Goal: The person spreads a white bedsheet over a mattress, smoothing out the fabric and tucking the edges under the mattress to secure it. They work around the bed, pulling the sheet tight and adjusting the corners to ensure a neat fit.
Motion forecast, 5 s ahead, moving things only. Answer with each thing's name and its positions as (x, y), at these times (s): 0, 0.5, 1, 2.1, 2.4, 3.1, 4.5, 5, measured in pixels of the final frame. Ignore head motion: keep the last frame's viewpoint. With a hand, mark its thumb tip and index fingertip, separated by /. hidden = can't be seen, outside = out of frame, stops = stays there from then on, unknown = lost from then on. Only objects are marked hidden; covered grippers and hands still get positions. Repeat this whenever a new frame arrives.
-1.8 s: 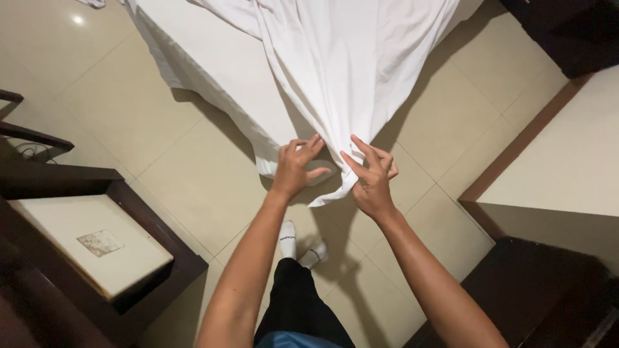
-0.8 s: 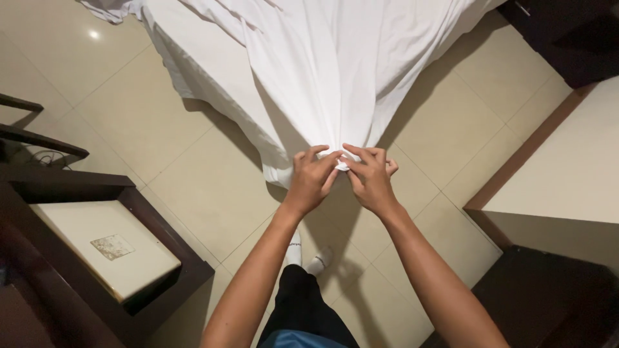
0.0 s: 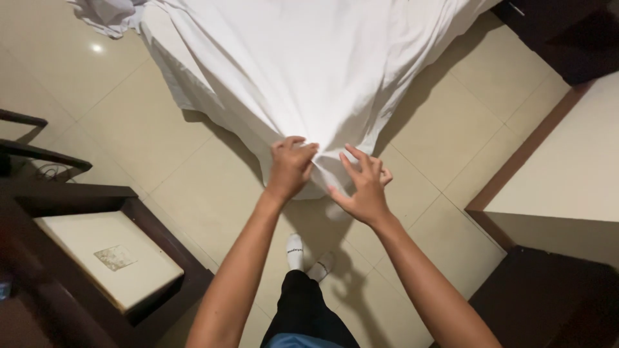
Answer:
white bedsheet: (314, 58) (293, 57) (281, 62) outside stops
left hand: (310, 160)/(315, 148) (290, 174)/(294, 166) (266, 199)/(266, 187) (98, 140)/(74, 104) (75, 118)/(55, 86) (63, 21)/outside outside (172, 18)/(187, 9)
right hand: (333, 192)/(338, 159) (307, 176)/(303, 173) (294, 188)/(288, 177) (235, 111)/(235, 76) (220, 96)/(223, 62) (190, 31)/(194, 1) (200, 34)/(216, 28) (185, 36)/(210, 39)

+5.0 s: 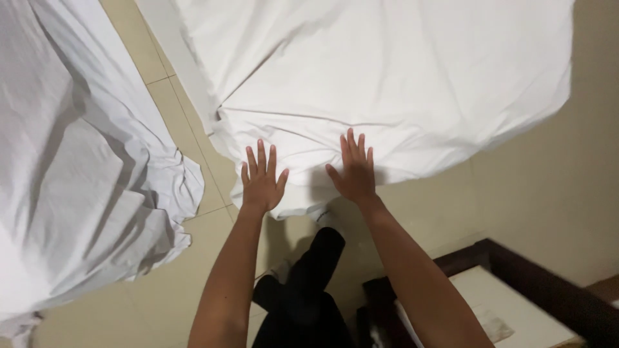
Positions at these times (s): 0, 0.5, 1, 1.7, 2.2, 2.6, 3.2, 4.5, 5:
white bedsheet: (377, 63) (377, 63) (317, 125) (305, 143) (296, 168) (282, 161) (279, 183) (273, 200) (288, 169)
left hand: (287, 173)/(273, 147) (290, 172)/(275, 146) (292, 177)/(278, 159) (286, 179)/(280, 171) (286, 185)/(277, 186) (286, 190)/(278, 189) (296, 218)/(290, 214) (273, 228)/(269, 224) (272, 199)/(278, 187)
right hand: (327, 167)/(344, 137) (324, 162)/(343, 135) (328, 160)/(346, 136) (331, 166)/(338, 156) (312, 183)/(325, 161) (331, 187)/(328, 177) (320, 214)/(327, 207) (301, 234)/(307, 231) (300, 205)/(302, 196)

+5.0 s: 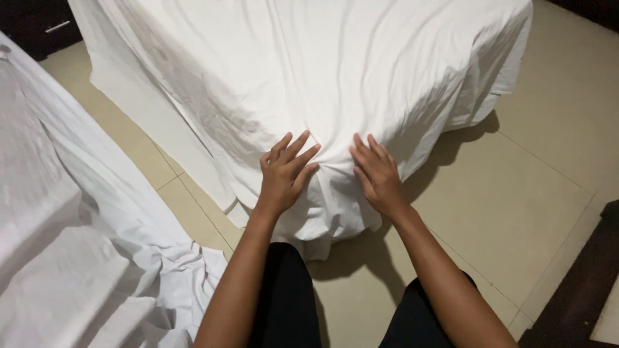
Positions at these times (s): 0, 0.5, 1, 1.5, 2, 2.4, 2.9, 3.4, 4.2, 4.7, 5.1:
white bedsheet: (319, 82) (318, 76) (317, 91) (315, 87) (319, 87) (313, 86) (315, 91) (309, 87) (305, 78) (305, 74) (305, 81)
left hand: (318, 170)/(318, 148) (317, 177)/(320, 166) (329, 210)/(332, 199) (319, 174)/(310, 142) (310, 159)/(314, 144) (317, 182)/(322, 167) (324, 208)/(327, 190) (267, 153)/(272, 129) (249, 154)/(254, 148) (260, 176)/(264, 167) (263, 176)/(266, 169)
right hand: (356, 170)/(353, 146) (365, 168)/(360, 164) (378, 199)/(376, 196) (361, 180)/(364, 157) (356, 156)/(352, 147) (374, 174)/(370, 169) (381, 198)/(376, 191) (332, 171)/(336, 144) (329, 158)/(325, 143) (328, 160)/(323, 146) (332, 180)/(327, 162)

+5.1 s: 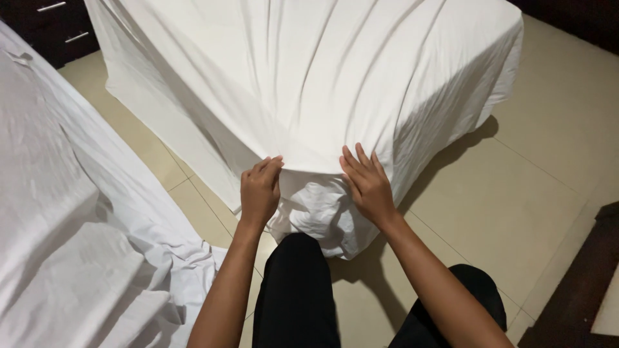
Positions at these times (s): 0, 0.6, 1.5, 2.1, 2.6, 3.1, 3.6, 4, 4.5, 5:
white bedsheet: (314, 87) (310, 96) (309, 80) (309, 80) (309, 80) (309, 80) (309, 80) (305, 64) (312, 53) (316, 30)
left hand: (279, 171)/(282, 164) (285, 180)/(284, 171) (387, 152)/(379, 123) (385, 151)/(380, 124) (378, 116)/(362, 95) (362, 53)/(342, 38) (348, 23)/(323, 11) (339, 21)/(331, 13) (352, 19)/(348, 12) (411, 36)/(407, 29)
right hand: (344, 174)/(340, 158) (340, 198)/(335, 185) (416, 176)/(415, 161) (393, 127)/(397, 105) (375, 74)/(375, 57) (356, 45)/(356, 28) (348, 20)/(345, 6) (345, 17)/(338, 14) (355, 30)/(349, 8) (412, 35)/(406, 28)

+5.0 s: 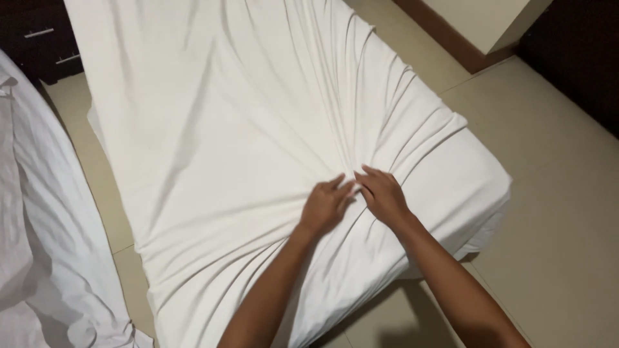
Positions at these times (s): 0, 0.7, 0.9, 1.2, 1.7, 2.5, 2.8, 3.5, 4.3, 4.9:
white bedsheet: (261, 150) (258, 151) (244, 156) (224, 162) (220, 167) (284, 174) (256, 170) (225, 187) (258, 175) (251, 143)
left hand: (353, 196)/(353, 183) (391, 222)/(391, 197) (403, 219)/(391, 186) (403, 216)/(396, 181) (418, 219)/(420, 202) (475, 282)/(481, 265) (421, 258)/(422, 231) (389, 257)/(387, 239) (383, 198)/(374, 171) (370, 193)/(369, 166)
right hand: (362, 186)/(357, 175) (414, 206)/(418, 183) (423, 205)/(434, 178) (416, 208)/(423, 182) (437, 206)/(432, 193) (490, 269)/(491, 256) (451, 256)/(459, 232) (395, 246)/(388, 234) (423, 247)/(422, 228) (394, 172)/(397, 149)

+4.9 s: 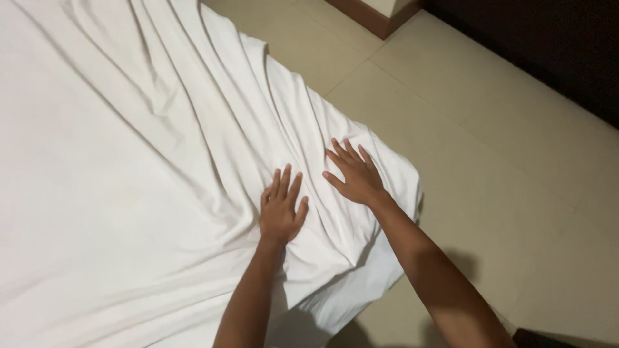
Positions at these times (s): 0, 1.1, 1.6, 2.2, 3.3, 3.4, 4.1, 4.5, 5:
white bedsheet: (174, 174) (155, 153) (160, 139) (170, 171) (194, 130) (197, 119) (237, 103) stops
left hand: (304, 198)/(298, 172) (305, 183)/(296, 161) (311, 129)/(287, 103) (304, 124)/(299, 110) (320, 113)/(319, 102) (331, 115)/(331, 105) (360, 141)/(367, 114) stops
right hand: (325, 173)/(327, 150) (314, 158)/(323, 126) (329, 152)/(327, 124) (330, 149)/(327, 124) (377, 118)/(380, 110) (380, 121)/(385, 110) (398, 158)/(401, 152) (418, 179)/(428, 167) (365, 156)/(365, 144)

